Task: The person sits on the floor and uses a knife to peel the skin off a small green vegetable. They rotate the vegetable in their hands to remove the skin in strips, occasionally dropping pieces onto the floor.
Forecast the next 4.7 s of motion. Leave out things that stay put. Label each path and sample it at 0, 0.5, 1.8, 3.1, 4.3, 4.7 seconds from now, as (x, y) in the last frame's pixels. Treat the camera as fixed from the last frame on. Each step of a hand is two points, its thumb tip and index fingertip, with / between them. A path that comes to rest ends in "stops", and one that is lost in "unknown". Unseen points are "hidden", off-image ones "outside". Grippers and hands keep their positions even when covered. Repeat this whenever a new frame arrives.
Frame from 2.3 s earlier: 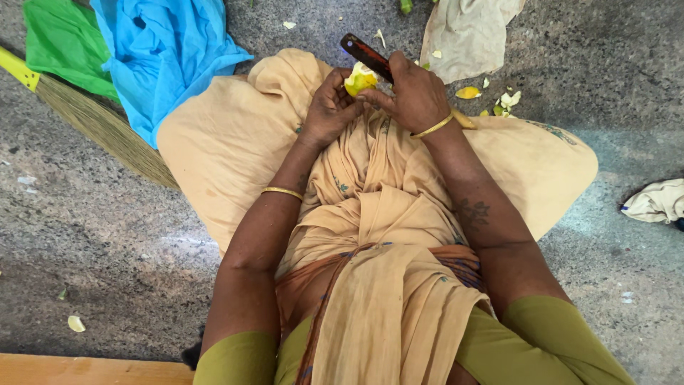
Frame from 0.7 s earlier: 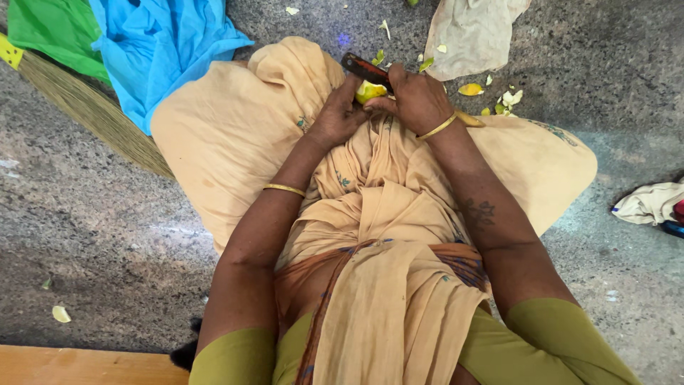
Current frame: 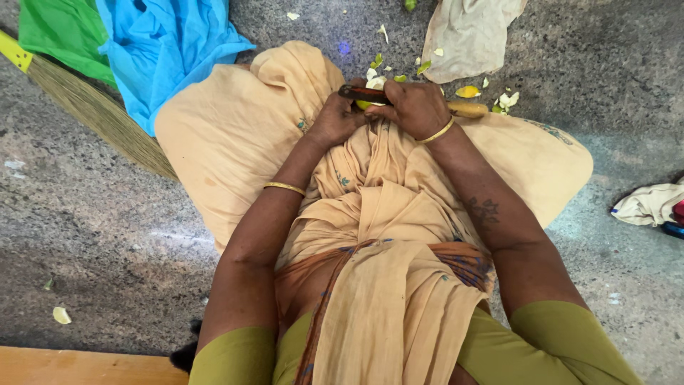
knife with dark blade and wooden handle: (406, 102) (407, 91) (400, 99) (414, 85) (407, 91) (410, 95)
right hand: (368, 114)/(394, 96) (373, 110)/(398, 86) (378, 108)/(384, 84) (385, 73)/(402, 76) (364, 108)/(397, 84) (368, 115)/(399, 89)

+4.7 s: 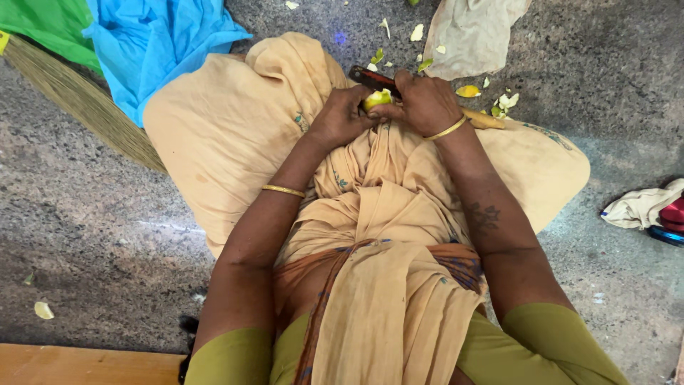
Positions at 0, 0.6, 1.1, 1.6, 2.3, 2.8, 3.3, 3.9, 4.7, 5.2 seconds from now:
yellow-green citrus fruit: (377, 101) (375, 94) (380, 99) (373, 105) (358, 94) (337, 65) (350, 73) (351, 78) (358, 74) (359, 86)
knife with dark blade and wooden handle: (417, 95) (424, 83) (422, 96) (418, 102) (396, 90) (417, 103) (403, 77) (386, 84) (394, 92) (393, 92)
left hand: (380, 120)/(374, 101) (382, 114)/(376, 96) (381, 118)/(372, 102) (382, 120)/(381, 101) (346, 78)/(371, 77) (310, 52)/(344, 50) (332, 66)/(353, 42) (336, 65)/(354, 51) (336, 65)/(361, 54) (352, 67)/(362, 59)
right hand: (373, 114)/(405, 88) (383, 111)/(419, 81) (379, 116)/(412, 91) (379, 116)/(405, 97) (358, 103)/(375, 86) (376, 127)/(395, 110) (379, 80)/(400, 71) (346, 94)/(379, 73) (351, 102)/(373, 86) (369, 96)/(375, 82)

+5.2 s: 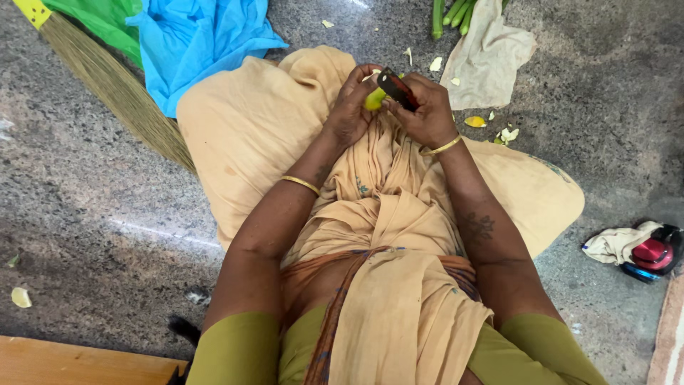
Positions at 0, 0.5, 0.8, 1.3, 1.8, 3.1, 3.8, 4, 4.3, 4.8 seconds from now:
yellow-green citrus fruit: (374, 95) (354, 78) (355, 76) (367, 76) (367, 82) (369, 77) stops
knife with dark blade and wooden handle: (409, 103) (397, 134) (440, 106) (419, 81) (401, 86) (403, 82) (400, 80) (397, 81) (400, 95) (400, 78)
left hand: (371, 76)/(379, 70) (338, 58)/(354, 57) (335, 58)/(355, 53) (347, 64)/(364, 55) (351, 66)/(365, 60) (351, 62)/(368, 56) (348, 59)/(367, 54) (347, 59)/(367, 53) (340, 61)/(364, 53) (350, 59)/(368, 54)
right hand: (385, 104)/(393, 92) (374, 145)/(371, 133) (407, 108)/(429, 91) (406, 70)/(415, 69) (364, 98)/(397, 82) (367, 99)/(402, 77) (365, 95)/(404, 75) (361, 95)/(398, 76) (358, 95)/(386, 67) (364, 92)/(400, 72)

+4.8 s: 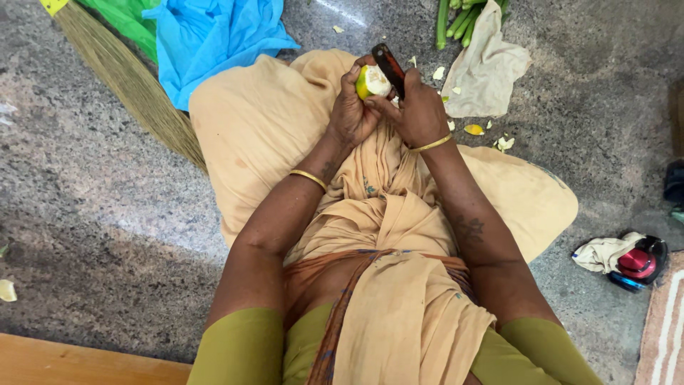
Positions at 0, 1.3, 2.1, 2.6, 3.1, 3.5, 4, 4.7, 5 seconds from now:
yellow-green citrus fruit: (373, 82) (369, 77) (372, 83) (366, 94) (362, 90) (364, 85) (354, 78) (339, 67) (347, 71)
knife with dark blade and wooden handle: (404, 88) (402, 94) (409, 88) (396, 99) (398, 97) (391, 93) (405, 94) (457, 104) (453, 86)
large curled yellow peel: hidden hidden hidden hidden hidden hidden (377, 99) (151, 157) outside
left hand: (355, 67)/(373, 62) (352, 58)/(368, 55) (348, 60)/(378, 53) (355, 68)/(367, 79) (344, 56)/(365, 70) (348, 57)/(364, 72) (371, 67)/(365, 73) (312, 41)/(343, 49) (340, 61)/(352, 53)
right hand: (368, 100)/(404, 82) (380, 93)/(392, 91) (384, 95)/(395, 91) (378, 104)/(383, 107) (379, 99)/(385, 101) (370, 100)/(374, 98) (385, 105)/(386, 103) (417, 100)/(443, 89) (426, 86)/(442, 86)

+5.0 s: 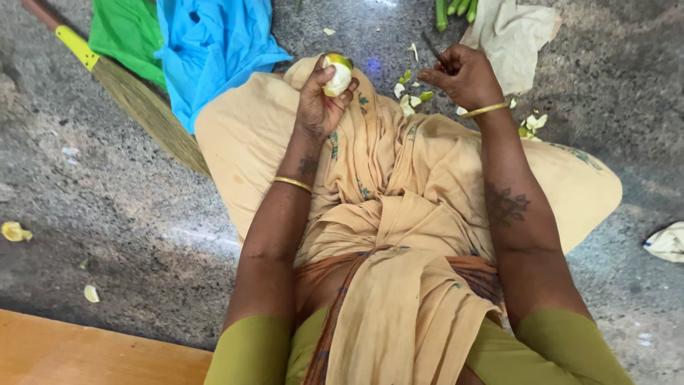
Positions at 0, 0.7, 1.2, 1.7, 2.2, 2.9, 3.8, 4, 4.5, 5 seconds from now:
yellow-green citrus fruit: (337, 75) (343, 70) (353, 83) (355, 112) (356, 119) (356, 120) (364, 123) (364, 124) (357, 112) (366, 119)
knife with dark blade and wooden handle: (451, 71) (451, 61) (422, 60) (398, 92) (402, 101) (402, 110) (410, 107) (411, 108) (409, 107) (412, 100)
left hand: (328, 67)/(339, 57) (329, 70)/(347, 61) (344, 79)/(362, 65) (350, 91)/(368, 92) (361, 115)/(370, 104) (354, 98)/(362, 98) (359, 97)/(365, 103) (362, 102)/(366, 97) (356, 93)/(362, 101) (363, 91)/(368, 103)
right hand: (421, 75)/(440, 72) (446, 34)/(438, 45) (416, 60)/(414, 53) (372, 92)/(386, 83) (357, 138)/(382, 96) (354, 135)/(377, 101) (360, 143)/(385, 105) (362, 144)/(386, 107) (361, 137)/(378, 116) (358, 143)/(382, 102)

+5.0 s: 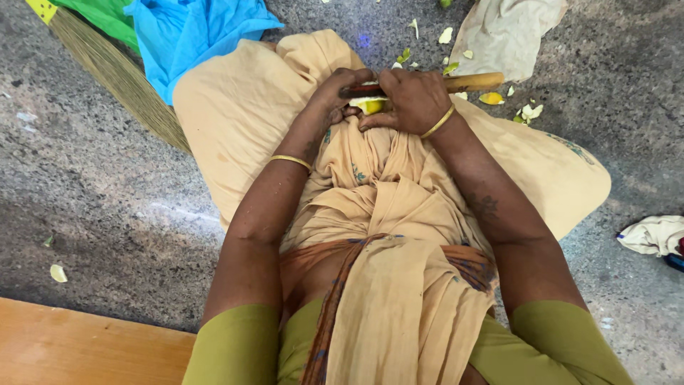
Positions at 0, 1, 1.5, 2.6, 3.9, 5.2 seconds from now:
yellow-green citrus fruit: (369, 103) (370, 96) (372, 103) (351, 55) (335, 76) (333, 73)
knife with dark blade and wooden handle: (420, 87) (425, 83) (432, 88) (411, 54) (369, 40) (426, 43)
left hand: (368, 72)/(373, 85) (367, 76)/(380, 79) (374, 72)/(373, 89) (351, 54)/(346, 33) (338, 74)/(332, 59) (310, 57)/(349, 53)
right hand: (361, 128)/(388, 86) (366, 125)/(398, 78) (368, 127)/(388, 82) (384, 50)/(386, 43) (360, 43)/(371, 32) (404, 40)/(405, 33)

